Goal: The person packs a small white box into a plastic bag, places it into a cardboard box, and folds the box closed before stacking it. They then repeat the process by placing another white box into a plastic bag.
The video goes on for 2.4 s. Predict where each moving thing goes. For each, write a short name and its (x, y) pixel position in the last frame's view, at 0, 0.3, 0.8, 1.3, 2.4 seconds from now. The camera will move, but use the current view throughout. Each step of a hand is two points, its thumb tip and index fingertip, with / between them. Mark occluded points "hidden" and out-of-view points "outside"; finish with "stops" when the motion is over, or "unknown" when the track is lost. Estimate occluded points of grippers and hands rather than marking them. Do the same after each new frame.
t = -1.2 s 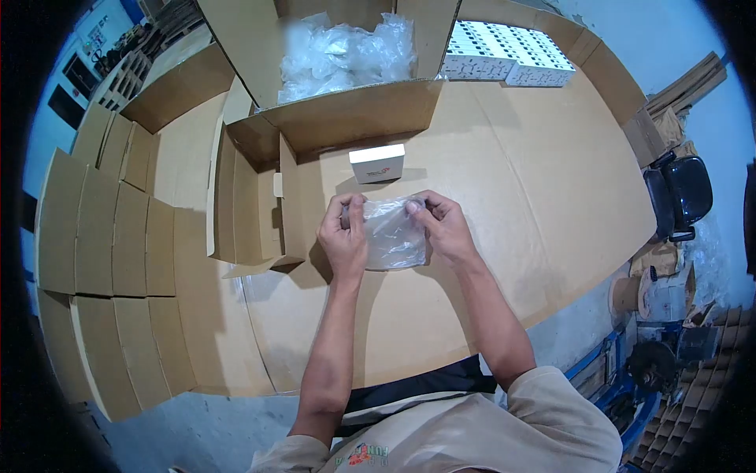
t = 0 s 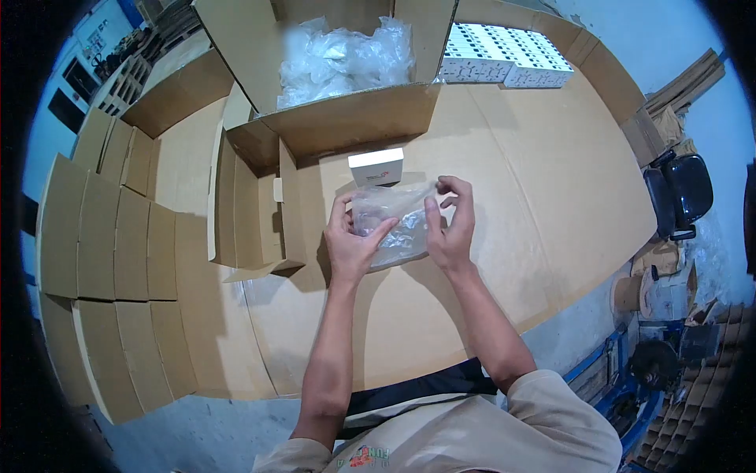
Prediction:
left hand: (395, 218)/(366, 193) (404, 224)/(378, 198) (399, 225)/(378, 199) (395, 224)/(380, 206) (397, 226)/(384, 202)
right hand: (431, 196)/(440, 183) (407, 218)/(414, 193) (408, 219)/(413, 204) (406, 222)/(407, 209) (393, 216)/(383, 203)

